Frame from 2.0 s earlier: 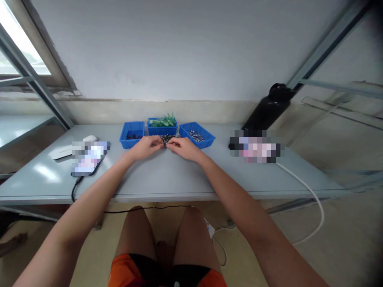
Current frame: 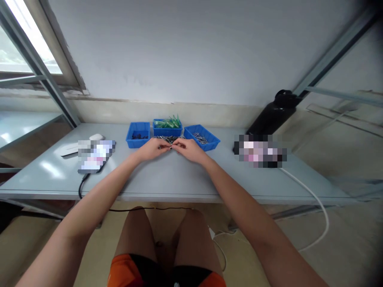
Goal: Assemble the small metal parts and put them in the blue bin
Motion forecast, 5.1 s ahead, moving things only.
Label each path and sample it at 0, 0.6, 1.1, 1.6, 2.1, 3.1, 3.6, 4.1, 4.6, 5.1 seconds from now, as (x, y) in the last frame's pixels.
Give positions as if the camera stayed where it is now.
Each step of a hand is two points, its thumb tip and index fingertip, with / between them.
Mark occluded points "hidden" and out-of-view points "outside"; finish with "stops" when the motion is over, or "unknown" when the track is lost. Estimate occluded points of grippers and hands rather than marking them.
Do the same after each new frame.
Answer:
small metal pin assembly: (171, 146) (172, 143) (171, 143) (187, 138) hidden hidden hidden hidden hidden hidden
left hand: (169, 149)/(172, 150) (166, 145)/(167, 146) (164, 145)/(165, 146) (165, 146)/(166, 147) (158, 149)/(157, 149) (157, 145)/(156, 146) (167, 150)/(168, 150) (166, 150)/(166, 150) (169, 146)/(168, 148) (173, 146)/(176, 146)
right hand: (172, 147)/(172, 148) (177, 142)/(177, 145) (176, 144)/(176, 142) (191, 138)/(186, 139) (187, 139)/(181, 139) (177, 149)/(173, 149) (175, 148)/(172, 149) (173, 148)/(172, 149) (178, 140)/(179, 145) (174, 149)/(173, 153)

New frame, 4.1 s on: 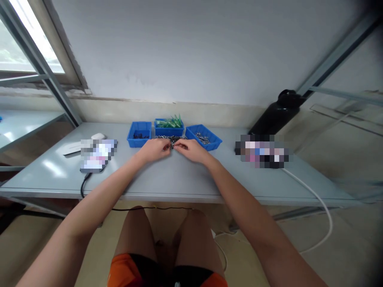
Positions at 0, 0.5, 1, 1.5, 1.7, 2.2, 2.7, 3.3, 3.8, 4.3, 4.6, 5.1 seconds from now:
left hand: (168, 150)/(168, 150) (171, 145)/(170, 148) (175, 145)/(178, 145) (171, 143)/(170, 143) (173, 147)/(172, 148) (173, 144)/(175, 143) (171, 146)/(171, 145) (173, 144)/(173, 143) (173, 144)/(171, 143) (173, 148)/(173, 148) (168, 142)/(170, 143) (167, 142)/(169, 143)
right hand: (175, 147)/(174, 149) (180, 140)/(181, 145) (175, 148)/(174, 152) (175, 145)/(175, 148) (175, 145)/(175, 150) (175, 144)/(175, 148) (175, 144)/(174, 143) (176, 144)/(176, 147) (176, 144)/(175, 146) (174, 146)/(174, 150) (179, 140)/(179, 144) (178, 142)/(178, 142)

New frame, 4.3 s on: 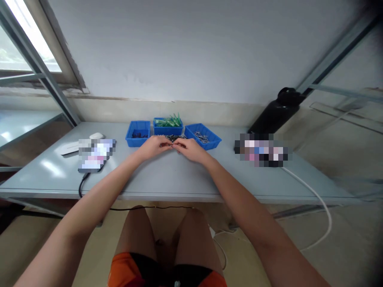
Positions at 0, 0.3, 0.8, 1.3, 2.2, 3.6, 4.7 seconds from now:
left hand: (172, 148)/(172, 148) (167, 142)/(169, 143) (166, 142)/(168, 143) (167, 142)/(168, 143) (167, 144)/(168, 141) (166, 165)/(171, 160) (170, 153)/(168, 156)
right hand: (173, 146)/(173, 149) (178, 140)/(178, 144) (177, 142)/(177, 142) (180, 145)/(175, 148) (181, 141)/(180, 142) (180, 148)/(176, 151) (173, 145)/(173, 145)

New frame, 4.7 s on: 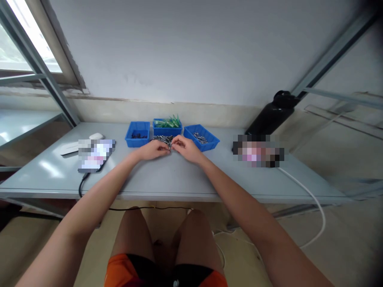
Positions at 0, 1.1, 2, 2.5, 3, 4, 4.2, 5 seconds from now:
left hand: (170, 153)/(167, 157) (167, 141)/(167, 141) (168, 138)/(167, 140) (171, 142)/(171, 143) (168, 144)/(169, 146) (167, 139)/(167, 140) (168, 141)/(169, 142) (166, 146)/(169, 148)

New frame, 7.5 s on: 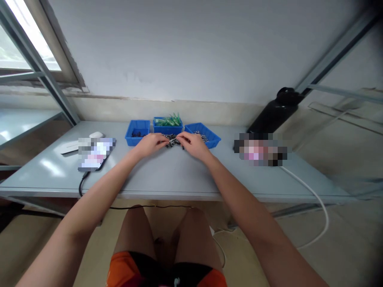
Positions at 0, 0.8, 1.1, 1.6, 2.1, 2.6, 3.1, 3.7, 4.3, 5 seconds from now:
small metal pin assembly: (172, 140) (171, 139) (172, 139) (171, 140) (171, 139) (171, 139) (188, 129) hidden hidden hidden
left hand: (167, 143)/(170, 144) (168, 138)/(169, 138) (166, 141)/(168, 142) (166, 142)/(168, 144) (168, 137)/(169, 138) (168, 136)/(168, 138) (165, 142)/(166, 142) (163, 146)/(165, 147) (168, 159)/(173, 156) (169, 157)/(172, 150)
right hand: (177, 138)/(176, 142) (175, 144)/(173, 146) (178, 139)/(176, 142) (176, 139)/(175, 142) (175, 143)/(173, 145) (177, 145)/(173, 145) (191, 132)/(188, 134) (205, 129)/(201, 131) (192, 134)/(190, 132) (182, 148)/(178, 148)

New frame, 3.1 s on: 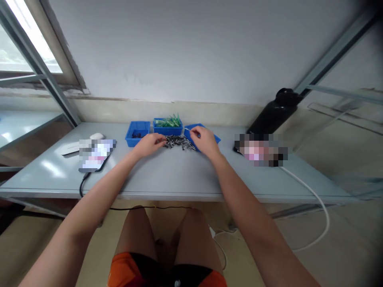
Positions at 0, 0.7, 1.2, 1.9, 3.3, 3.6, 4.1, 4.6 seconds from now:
left hand: (165, 143)/(167, 142) (163, 146)/(165, 147) (168, 160)/(173, 156) (169, 158)/(172, 151) (167, 148)/(169, 150) (168, 148)/(168, 150) (168, 146)/(168, 148) (166, 145)/(165, 144)
right hand: (191, 132)/(188, 135) (205, 130)/(200, 131) (191, 135)/(190, 133) (182, 149)/(178, 149) (171, 147)/(169, 147) (173, 148)/(171, 149) (173, 150)/(169, 149) (172, 145)/(171, 147)

